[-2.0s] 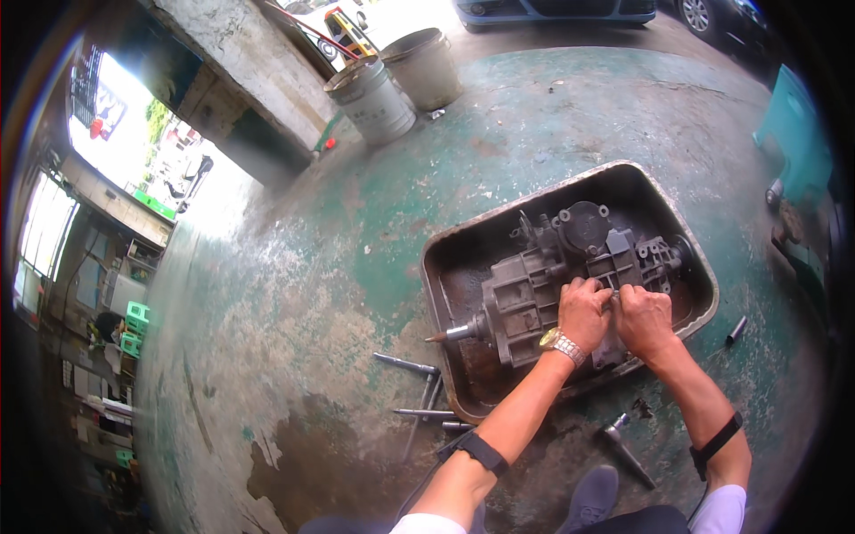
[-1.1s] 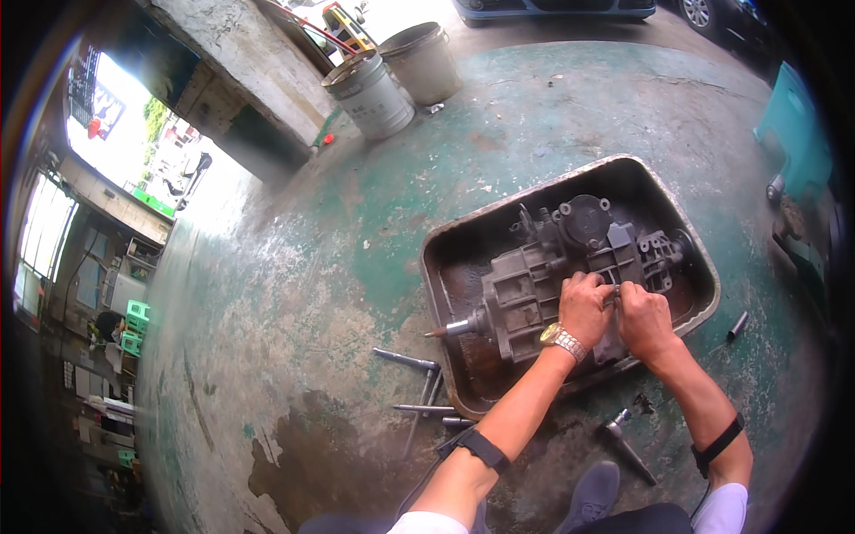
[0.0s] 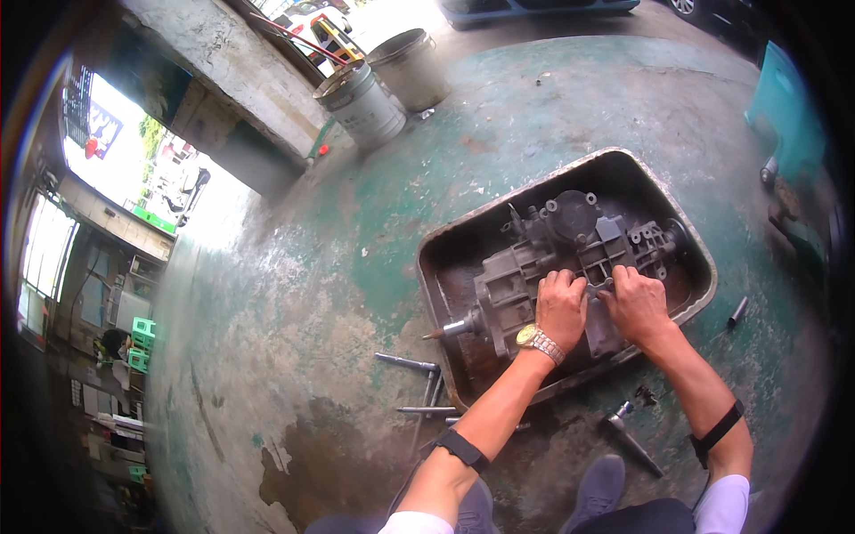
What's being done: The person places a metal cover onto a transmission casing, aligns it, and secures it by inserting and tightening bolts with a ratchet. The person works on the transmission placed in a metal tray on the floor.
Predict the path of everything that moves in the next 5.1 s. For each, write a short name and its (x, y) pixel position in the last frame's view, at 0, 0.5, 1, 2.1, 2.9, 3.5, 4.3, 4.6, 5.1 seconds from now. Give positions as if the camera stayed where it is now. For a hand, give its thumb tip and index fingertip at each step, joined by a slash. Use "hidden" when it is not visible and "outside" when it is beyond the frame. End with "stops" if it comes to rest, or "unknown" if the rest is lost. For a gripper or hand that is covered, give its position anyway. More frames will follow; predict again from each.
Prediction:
short hex bolt: hidden hidden hidden (643, 380) (582, 298) (591, 289) (604, 267) (602, 271) (598, 279)
left hand: (585, 295)/(586, 281) (582, 297)/(588, 283) (579, 297)/(583, 285) (569, 304)/(582, 284) (577, 310)/(575, 296) (588, 307)/(582, 295) (597, 287)/(597, 282) (594, 294)/(593, 286) (590, 294)/(590, 288)
right hand: (608, 289)/(617, 284) (606, 288)/(615, 284) (603, 286)/(623, 284) (638, 394)/(645, 385) (589, 305)/(597, 295) (598, 304)/(604, 294) (607, 273)/(618, 274) (603, 284)/(608, 270) (599, 284)/(608, 287)

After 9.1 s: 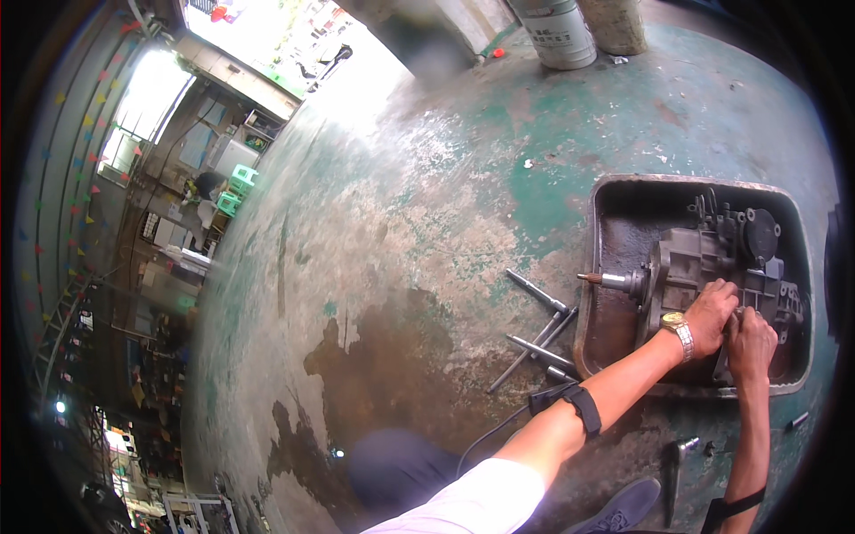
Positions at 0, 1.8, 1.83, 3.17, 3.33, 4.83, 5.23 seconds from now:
short hex bolt: hidden (748, 409) (754, 400) (753, 352) stops
right hand: (739, 318)/(746, 319) (738, 420)/(742, 421) (745, 411)/(750, 409) (745, 355)/(751, 356) stops

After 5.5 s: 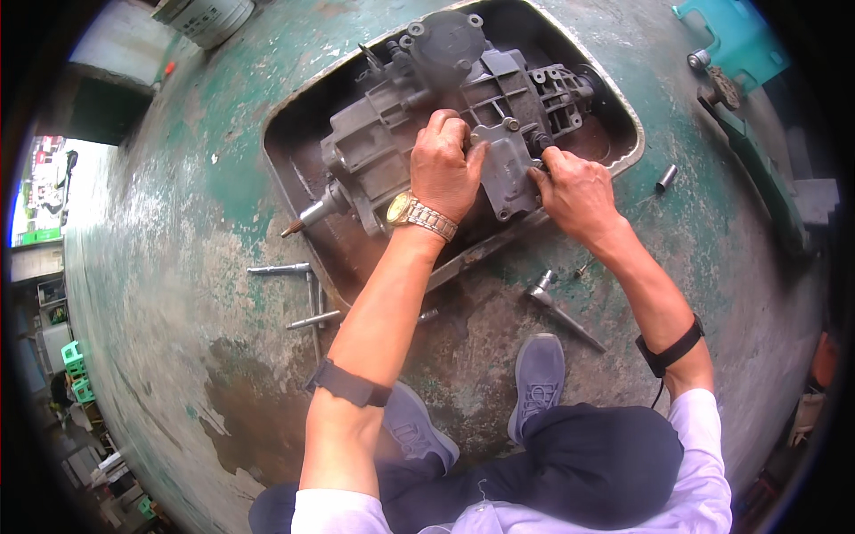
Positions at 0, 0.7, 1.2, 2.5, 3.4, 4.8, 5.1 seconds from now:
short hex bolt: (581, 271) (582, 266) (556, 235) (506, 213) (499, 215) (507, 213) (507, 214)
left hand: (482, 144)/(468, 134) (451, 138)/(457, 122) (394, 130)/(400, 120) (389, 150)/(391, 139) (387, 152)/(385, 142) (398, 152)/(394, 142) (395, 150)/(393, 137)
right hand: (532, 171)/(550, 168) (573, 278)/(585, 271) (566, 248)/(568, 239) (508, 219)/(517, 217) (496, 218)/(516, 220) (502, 219)/(519, 210) (508, 227)/(526, 211)

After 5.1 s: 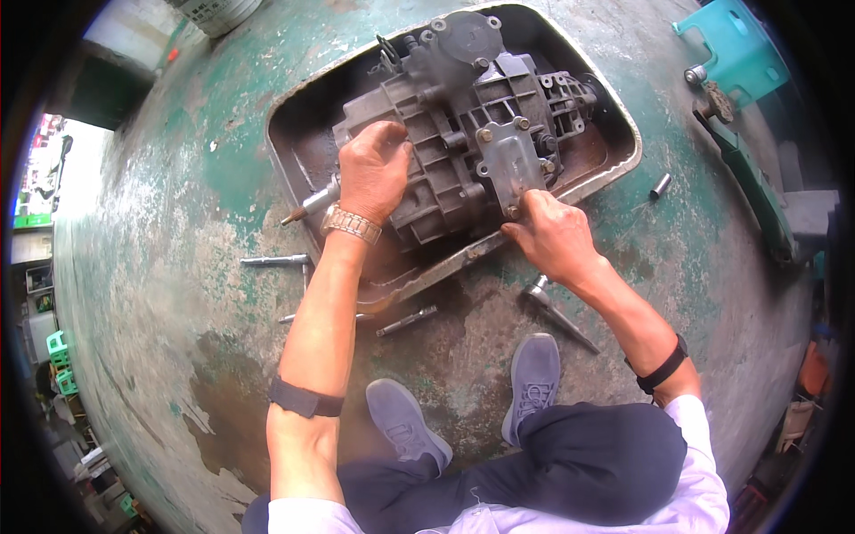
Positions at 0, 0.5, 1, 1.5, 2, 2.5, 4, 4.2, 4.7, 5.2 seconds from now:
left hand: (404, 143)/(403, 130) (406, 143)/(403, 131) (399, 147)/(396, 136) (397, 147)/(392, 137) (393, 148)/(389, 137) (392, 150)/(387, 140) (511, 223)/(495, 213) (510, 221)/(492, 215) (514, 222)/(506, 207) (485, 142)/(464, 143)
right hand: (511, 225)/(529, 209) (518, 226)/(524, 202) (501, 218)/(518, 211) (496, 217)/(513, 212) (488, 229)/(514, 226) (511, 243)/(521, 234) (535, 214)/(549, 199) (537, 210)/(546, 200) (541, 190)/(553, 180) (534, 175)/(543, 172)

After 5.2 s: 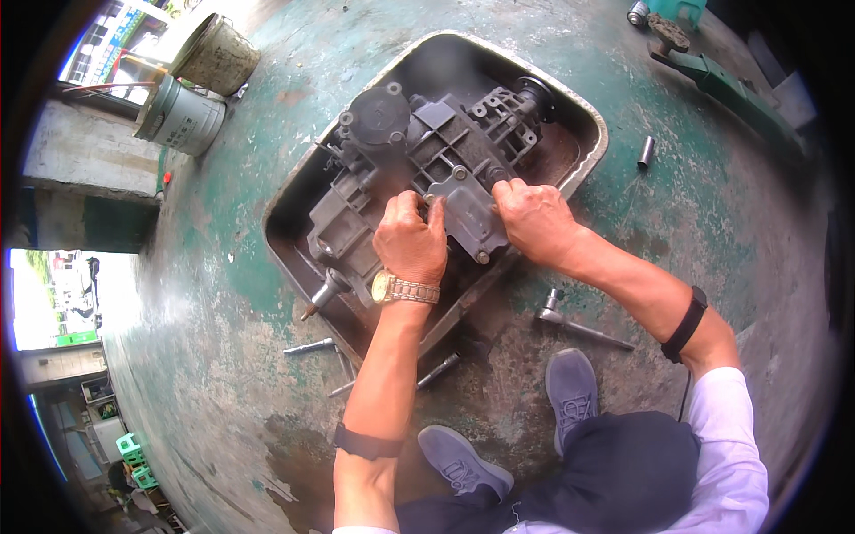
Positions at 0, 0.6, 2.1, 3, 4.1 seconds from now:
short hex bolt: (460, 172) (460, 172) (465, 166) (472, 155) hidden
short hex bolt: (427, 200) (432, 198) (452, 182) (458, 175) hidden
left hand: (439, 200)/(421, 207) (442, 203)/(428, 195) (457, 195)/(441, 190) (455, 196)/(455, 193) (509, 238)/(467, 220)
right hand: (501, 207)/(508, 202) (496, 207)/(514, 192) (466, 169)/(486, 159) (467, 157)/(496, 151) (587, 317)/(590, 302)

